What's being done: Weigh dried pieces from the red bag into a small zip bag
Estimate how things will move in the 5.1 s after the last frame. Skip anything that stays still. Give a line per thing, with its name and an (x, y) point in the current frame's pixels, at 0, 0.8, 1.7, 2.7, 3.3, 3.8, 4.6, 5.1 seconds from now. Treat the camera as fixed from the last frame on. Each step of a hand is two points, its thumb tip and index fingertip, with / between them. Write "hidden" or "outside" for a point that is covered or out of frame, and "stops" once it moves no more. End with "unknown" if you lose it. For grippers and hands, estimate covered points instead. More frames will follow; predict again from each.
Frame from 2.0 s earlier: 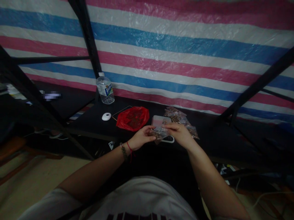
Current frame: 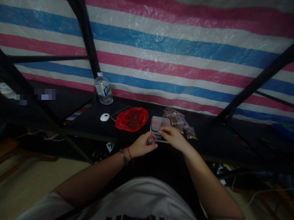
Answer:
small clear zip bag of dried pieces: (152, 141) (147, 134) (153, 136) (142, 136) (152, 139) (156, 131) (156, 136) (154, 140)
left hand: (157, 146)/(156, 140) (154, 138)/(150, 131) (157, 143)/(154, 135) (142, 124)/(152, 128) (150, 131)/(157, 136) (156, 139)/(155, 137) (151, 131)/(150, 131) (154, 137)/(154, 137)
right hand: (160, 132)/(157, 133) (157, 129)/(158, 121) (156, 138)/(153, 128) (164, 125)/(165, 117) (159, 133)/(159, 134) (162, 128)/(163, 128) (159, 132)/(158, 133) (155, 137)/(154, 137)

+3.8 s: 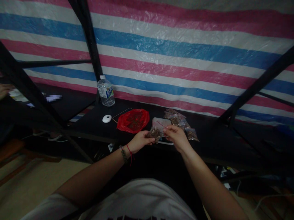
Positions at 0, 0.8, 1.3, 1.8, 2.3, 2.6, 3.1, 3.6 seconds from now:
small clear zip bag of dried pieces: (157, 132) (156, 137) (155, 141) (155, 142) (157, 138) (162, 143) (164, 137) (192, 133)
left hand: (157, 140)/(156, 138) (152, 133)/(151, 133) (155, 138)/(154, 139) (155, 138)/(154, 139) (152, 133)/(151, 134) (157, 139)/(156, 139) (156, 139)/(154, 126) (146, 136)/(147, 132)
right hand: (163, 130)/(164, 129) (159, 133)/(159, 134) (156, 138)/(155, 139) (156, 138)/(155, 139) (162, 133)/(161, 135) (167, 137)/(171, 141) (168, 139)/(167, 134) (198, 131)/(198, 129)

